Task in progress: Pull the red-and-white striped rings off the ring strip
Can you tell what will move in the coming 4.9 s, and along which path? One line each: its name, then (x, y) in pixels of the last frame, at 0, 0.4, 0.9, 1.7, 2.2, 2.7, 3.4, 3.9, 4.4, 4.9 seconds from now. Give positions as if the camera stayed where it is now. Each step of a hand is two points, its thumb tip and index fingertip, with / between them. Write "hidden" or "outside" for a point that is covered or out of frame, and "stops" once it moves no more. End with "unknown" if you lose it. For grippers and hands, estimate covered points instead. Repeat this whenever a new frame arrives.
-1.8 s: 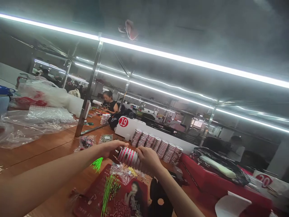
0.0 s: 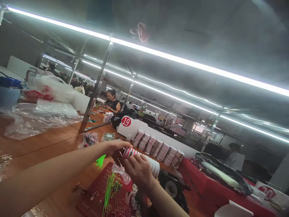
left hand: (134, 147)/(131, 157) (134, 147)/(132, 157) (134, 147)/(131, 157) (131, 154)/(133, 149) (131, 154)/(133, 149) (129, 155)/(133, 148) (128, 159)/(134, 150) (128, 159)/(133, 143) (125, 160)/(132, 146) (131, 149)/(133, 152)
right hand: (126, 161)/(126, 165) (125, 161)/(125, 164) (125, 159)/(125, 164) (135, 144)/(133, 147) (133, 147)/(131, 149) (134, 149)/(131, 151) (132, 157)/(128, 155) (137, 156)/(134, 147) (138, 147)/(135, 144) (137, 146)/(137, 152)

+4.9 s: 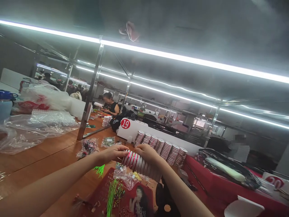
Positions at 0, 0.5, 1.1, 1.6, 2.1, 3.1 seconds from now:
left hand: (131, 153)/(133, 156) (132, 149)/(132, 161) (131, 147)/(132, 161) (129, 159)/(133, 152) stops
right hand: (137, 149)/(138, 156) (135, 158)/(131, 156) (133, 151)/(131, 153) (133, 148)/(132, 148) (132, 148)/(130, 148) (131, 151)/(128, 152)

